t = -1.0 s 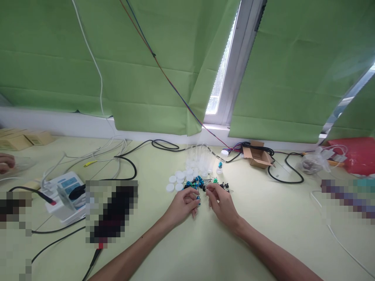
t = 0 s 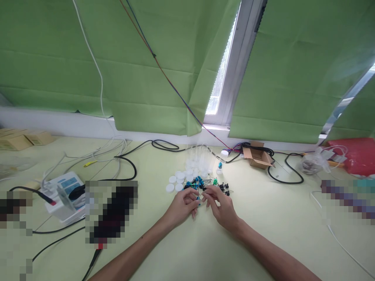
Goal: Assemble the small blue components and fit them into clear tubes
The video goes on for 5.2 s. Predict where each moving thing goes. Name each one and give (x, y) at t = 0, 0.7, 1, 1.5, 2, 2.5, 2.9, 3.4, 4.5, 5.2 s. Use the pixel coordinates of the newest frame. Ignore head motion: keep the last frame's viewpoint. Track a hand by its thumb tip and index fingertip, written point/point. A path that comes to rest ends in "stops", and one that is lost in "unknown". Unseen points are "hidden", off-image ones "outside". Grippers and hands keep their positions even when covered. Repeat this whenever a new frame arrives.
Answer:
right hand: (208, 197)/(205, 190) (207, 197)/(201, 198) (208, 196)/(201, 199) (207, 197)/(201, 199) (206, 198)/(200, 200) (204, 201)/(200, 204) (203, 203)/(200, 207) (204, 201)/(199, 206) (203, 203)/(200, 208) (202, 202)/(203, 211)

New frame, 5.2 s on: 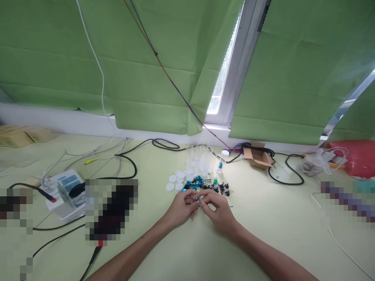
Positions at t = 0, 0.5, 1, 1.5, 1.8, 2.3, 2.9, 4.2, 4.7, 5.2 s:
right hand: (202, 202)/(203, 210) (201, 202)/(200, 201) (202, 201)/(198, 201) (203, 201)/(200, 202) (204, 200)/(202, 204) (204, 201)/(205, 208) (202, 200)/(200, 205) (200, 205)/(197, 203) (200, 203)/(201, 210) (202, 202)/(205, 211)

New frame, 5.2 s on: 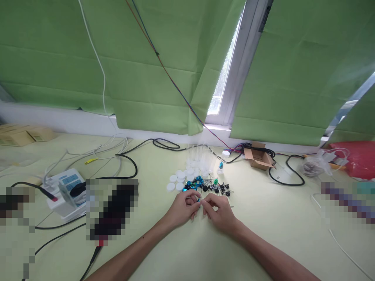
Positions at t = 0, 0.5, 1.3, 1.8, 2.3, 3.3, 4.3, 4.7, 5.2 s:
right hand: (203, 202)/(206, 211) (204, 203)/(199, 205) (203, 203)/(201, 204) (203, 203)/(206, 211) (204, 202)/(203, 205) (200, 205)/(197, 205) (204, 197)/(204, 202) (205, 197)/(204, 198) (204, 196)/(208, 202)

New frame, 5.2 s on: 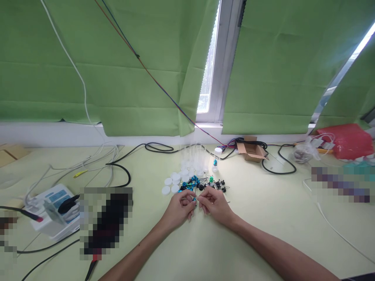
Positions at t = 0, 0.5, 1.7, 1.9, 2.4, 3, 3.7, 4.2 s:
right hand: (199, 197)/(203, 202) (200, 198)/(200, 204) (203, 195)/(200, 193) (201, 198)/(198, 196) (201, 198)/(198, 197) (199, 199)/(193, 200) (196, 203)/(194, 202) (196, 202)/(201, 207)

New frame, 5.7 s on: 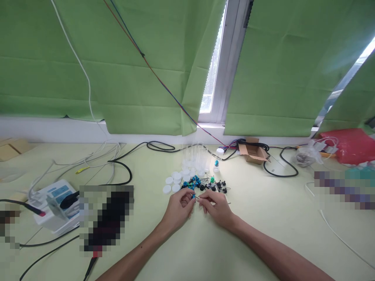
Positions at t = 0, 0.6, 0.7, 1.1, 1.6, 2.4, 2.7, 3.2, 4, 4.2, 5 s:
left hand: (197, 197)/(197, 196) (196, 197)/(196, 195) (196, 197)/(196, 195) (197, 197)/(196, 196) (196, 197)/(195, 195) (195, 198)/(195, 196) (196, 199)/(196, 197) (196, 199)/(197, 197) (198, 199)/(197, 198) (198, 198)/(197, 197) (193, 194)/(195, 188)
right hand: (200, 199)/(200, 204) (200, 199)/(201, 204) (199, 199)/(200, 201) (199, 200)/(193, 204) (200, 200)/(190, 203) (196, 203)/(197, 209) (197, 202)/(201, 212) (199, 199)/(195, 204) (199, 200)/(202, 205) (200, 200)/(203, 206) (199, 204)/(199, 208)

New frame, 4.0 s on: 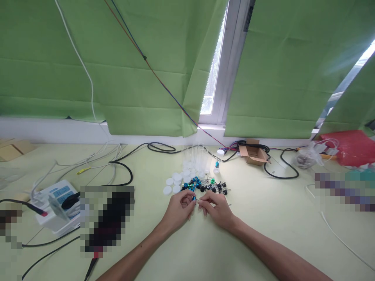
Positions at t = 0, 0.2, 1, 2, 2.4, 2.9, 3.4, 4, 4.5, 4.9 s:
left hand: (199, 200)/(197, 199) (199, 200)/(197, 199) (194, 195)/(196, 189) (194, 198)/(198, 193) (195, 198)/(198, 194) (195, 198)/(198, 195) (197, 200)/(198, 198) (199, 203)/(200, 202) (200, 205)/(201, 203) (199, 201)/(199, 200)
right hand: (200, 201)/(202, 206) (200, 201)/(204, 207) (199, 205)/(200, 209) (201, 208)/(192, 211) (199, 209)/(192, 211) (198, 209)/(193, 210) (196, 211)/(194, 212) (195, 214)/(199, 215) (194, 215)/(201, 216) (196, 210)/(197, 209)

